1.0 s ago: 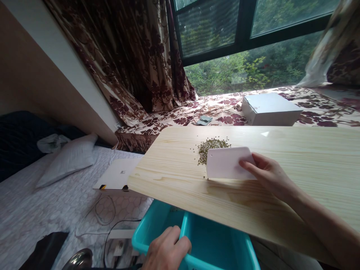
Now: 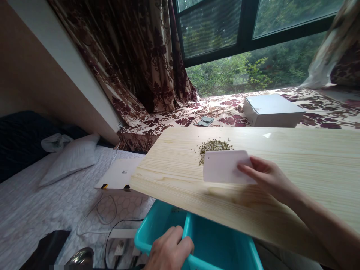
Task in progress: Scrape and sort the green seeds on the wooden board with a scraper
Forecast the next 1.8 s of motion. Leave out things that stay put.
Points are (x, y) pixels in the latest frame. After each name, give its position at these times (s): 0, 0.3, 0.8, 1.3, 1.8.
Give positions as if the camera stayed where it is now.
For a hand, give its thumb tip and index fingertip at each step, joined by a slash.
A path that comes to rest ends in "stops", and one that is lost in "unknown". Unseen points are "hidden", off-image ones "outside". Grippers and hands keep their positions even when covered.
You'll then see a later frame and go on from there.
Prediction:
white plastic scraper: (227, 167) (232, 161) (232, 160) (225, 157) (221, 161)
left hand: (198, 258)/(187, 256) (192, 254)/(191, 256) (191, 255)/(191, 257) (196, 257)/(192, 256) (196, 253)/(189, 255)
right hand: (238, 166)/(235, 168) (241, 159)/(240, 161) (240, 159)/(240, 161) (233, 157)/(235, 160) (229, 160)/(231, 164)

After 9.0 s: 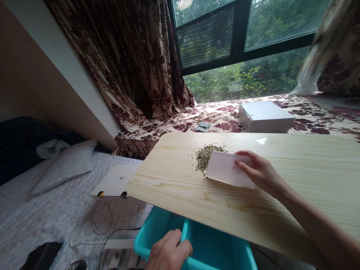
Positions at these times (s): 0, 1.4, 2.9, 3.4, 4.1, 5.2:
white plastic scraper: (231, 170) (226, 169) (226, 169) (226, 169) (226, 170) (222, 178)
teal divided plastic bin: (194, 245) (197, 247) (203, 248) (202, 249) (202, 249) (200, 247)
left hand: (193, 260)/(185, 257) outside/(187, 259) (196, 263)/(191, 261) outside/(191, 264) outside/(190, 263) outside/(189, 258)
right hand: (235, 160)/(234, 156) (232, 161)/(231, 156) (232, 160)/(231, 155) (231, 159)/(230, 155) (229, 161)/(229, 156) (224, 167)/(223, 164)

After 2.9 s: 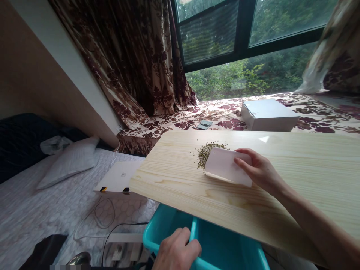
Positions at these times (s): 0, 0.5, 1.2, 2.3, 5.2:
white plastic scraper: (228, 167) (228, 167) (228, 168) (224, 176) (233, 165)
left hand: (196, 258)/(192, 256) outside/(192, 258) (207, 269)/(191, 258) outside/(190, 253) unknown
right hand: (234, 158)/(233, 153) (233, 157)/(233, 153) (232, 159)/(232, 154) (226, 165)/(225, 161) (238, 155)/(238, 151)

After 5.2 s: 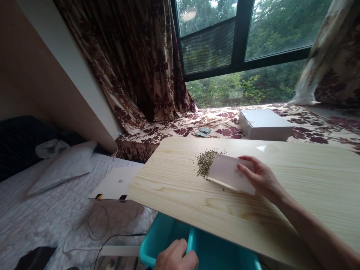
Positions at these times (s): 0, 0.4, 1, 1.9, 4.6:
white plastic scraper: (232, 173) (237, 175) (230, 176) (238, 190) (230, 173)
right hand: (237, 163)/(236, 160) (241, 164)/(240, 160) (233, 165)/(234, 161) (238, 174)/(235, 172) (235, 164)/(235, 161)

